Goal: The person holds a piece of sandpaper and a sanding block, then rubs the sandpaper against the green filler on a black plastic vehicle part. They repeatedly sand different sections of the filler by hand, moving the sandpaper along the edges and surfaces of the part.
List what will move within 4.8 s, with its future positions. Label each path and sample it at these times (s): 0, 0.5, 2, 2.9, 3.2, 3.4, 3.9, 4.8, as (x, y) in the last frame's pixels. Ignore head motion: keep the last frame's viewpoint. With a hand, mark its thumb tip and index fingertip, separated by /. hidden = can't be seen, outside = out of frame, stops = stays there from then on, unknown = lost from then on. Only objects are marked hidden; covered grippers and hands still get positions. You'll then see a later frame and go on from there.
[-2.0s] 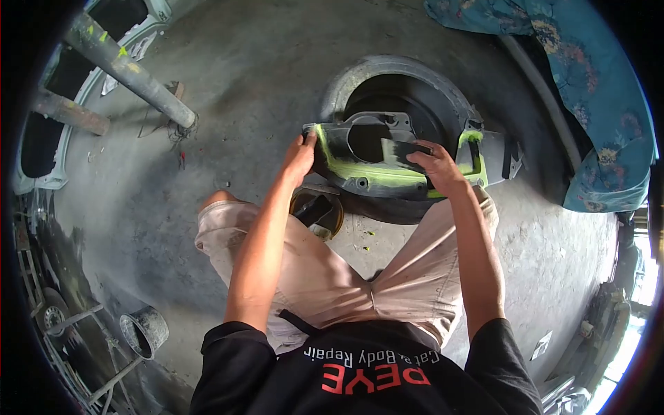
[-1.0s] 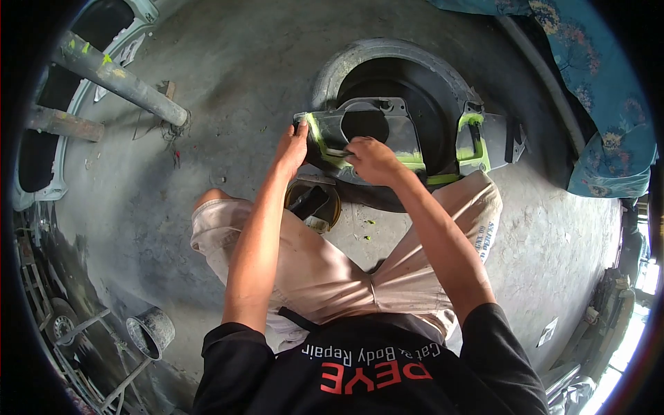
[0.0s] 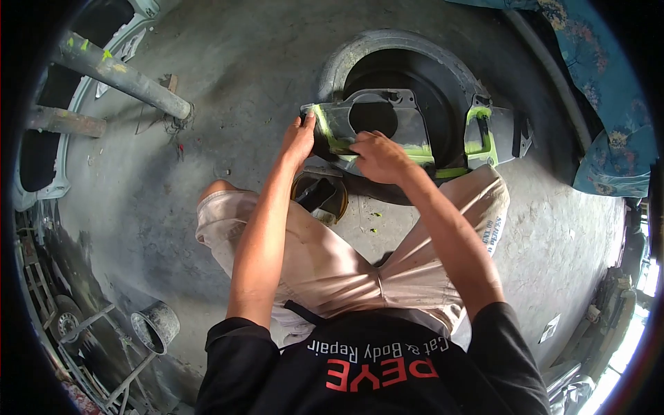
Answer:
folded gray sandpaper: (348, 150) (367, 152) (369, 161) (363, 164) (360, 166) (340, 159) (349, 169) (341, 157)
right hand: (362, 158)/(356, 152) (380, 164)/(380, 160) (377, 172)/(369, 152) (371, 182)/(360, 159) (369, 184)/(355, 162) (349, 179)/(336, 156) (357, 187)/(344, 166) (330, 182)/(351, 146)

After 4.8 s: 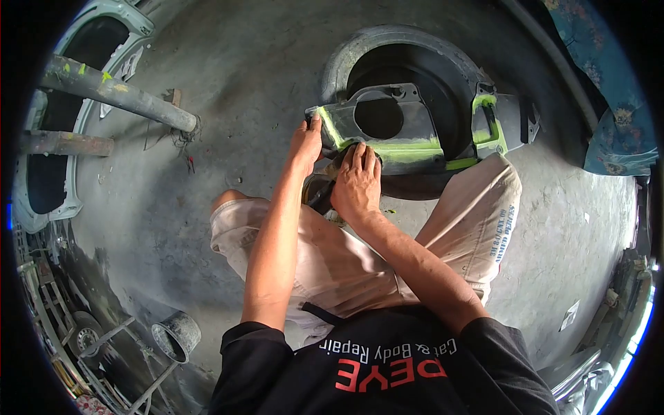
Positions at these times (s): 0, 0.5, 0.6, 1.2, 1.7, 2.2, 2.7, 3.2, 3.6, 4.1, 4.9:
folded gray sandpaper: (350, 157) (343, 158) (342, 153) (342, 155) (344, 149) (346, 151) (348, 155) (348, 155) (358, 163) (344, 160) (356, 169)
right hand: (340, 183)/(358, 146) (344, 171)/(350, 145) (344, 171)/(349, 144) (342, 171)/(348, 154) (348, 167)/(349, 148) (349, 169)/(347, 144) (348, 175)/(348, 153) (347, 177)/(347, 154) (361, 180)/(358, 153) (344, 177)/(342, 153) (364, 183)/(356, 154)

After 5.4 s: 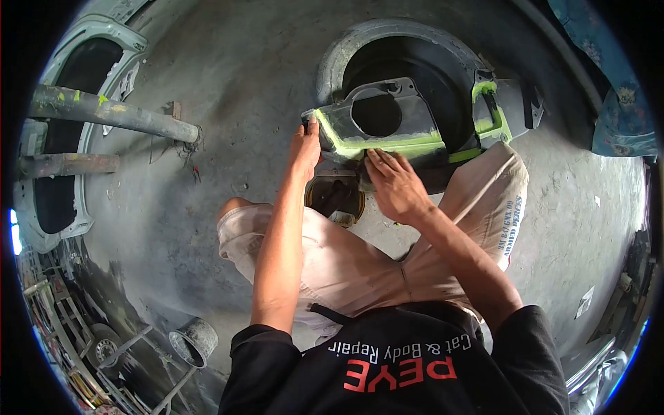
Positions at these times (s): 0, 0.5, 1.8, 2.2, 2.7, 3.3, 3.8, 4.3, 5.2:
folded gray sandpaper: (368, 170) (341, 175) (363, 179) (365, 177) (371, 174) (375, 175) (347, 168) (355, 176) (393, 170)
right hand: (378, 185)/(369, 156) (352, 187)/(343, 161) (373, 189)/(370, 161) (371, 189)/(369, 159) (379, 185)/(378, 155) (382, 186)/(378, 158) (352, 185)/(343, 155) (364, 187)/(353, 159) (403, 182)/(396, 153)

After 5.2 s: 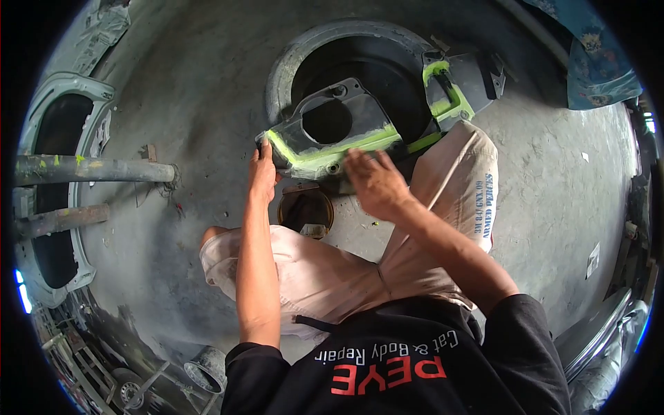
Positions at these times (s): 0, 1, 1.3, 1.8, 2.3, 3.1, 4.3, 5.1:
folded gray sandpaper: (351, 174) (338, 165) (303, 167) (275, 149) (267, 143) (274, 147) (273, 132) (270, 124)
right hand: (362, 184)/(350, 157) (351, 176)/(335, 155) (307, 185)/(299, 166) (277, 162)/(279, 157) (266, 157)/(268, 149) (279, 158)/(274, 145) (272, 138)/(272, 133) (271, 134)/(275, 130)

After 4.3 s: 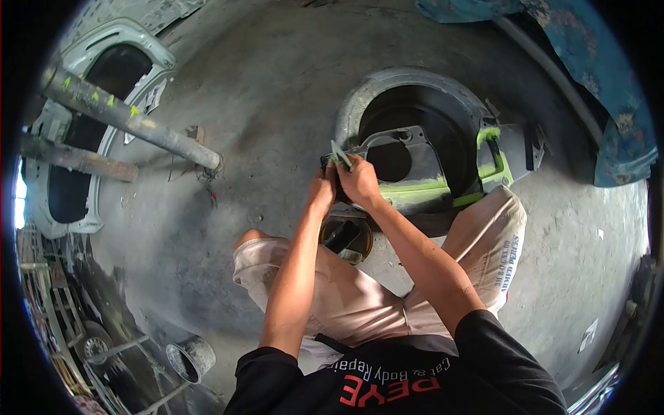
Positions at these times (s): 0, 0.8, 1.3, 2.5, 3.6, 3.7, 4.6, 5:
folded gray sandpaper: (340, 156) (339, 148) (341, 146) (345, 160) (346, 164) (349, 158) (347, 154) (353, 180)
right hand: (339, 161)/(339, 157) (339, 157)/(342, 155) (339, 156)/(343, 156) (347, 171)/(356, 172) (349, 177)/(358, 177) (344, 168)/(352, 171) (357, 169)/(363, 167) (367, 190)/(374, 188)

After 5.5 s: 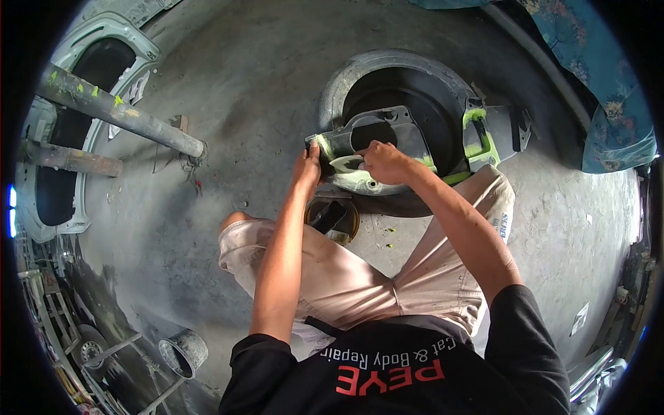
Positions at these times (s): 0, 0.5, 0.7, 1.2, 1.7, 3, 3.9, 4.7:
black plastic vehicle part with green filler: (414, 148) (414, 150) (414, 150) (417, 150) (422, 144) (438, 147) stops
folded gray sandpaper: (348, 163) (356, 151) (360, 172) (359, 179) (372, 176) (361, 184) (362, 184) (358, 179)
left hand: (316, 139)/(320, 148) (318, 140)/(321, 150) (313, 140)/(318, 145) (325, 133)/(318, 142) (320, 127)/(325, 136) (337, 136)/(339, 144) (342, 137)/(343, 143) (343, 138)/(344, 143)
right hand: (364, 166)/(361, 159) (369, 155)/(358, 142) (373, 177)/(354, 168) (340, 196)/(361, 171) (367, 197)/(376, 170) (364, 201)/(365, 190) (368, 204)/(367, 193) (364, 193)/(363, 185)

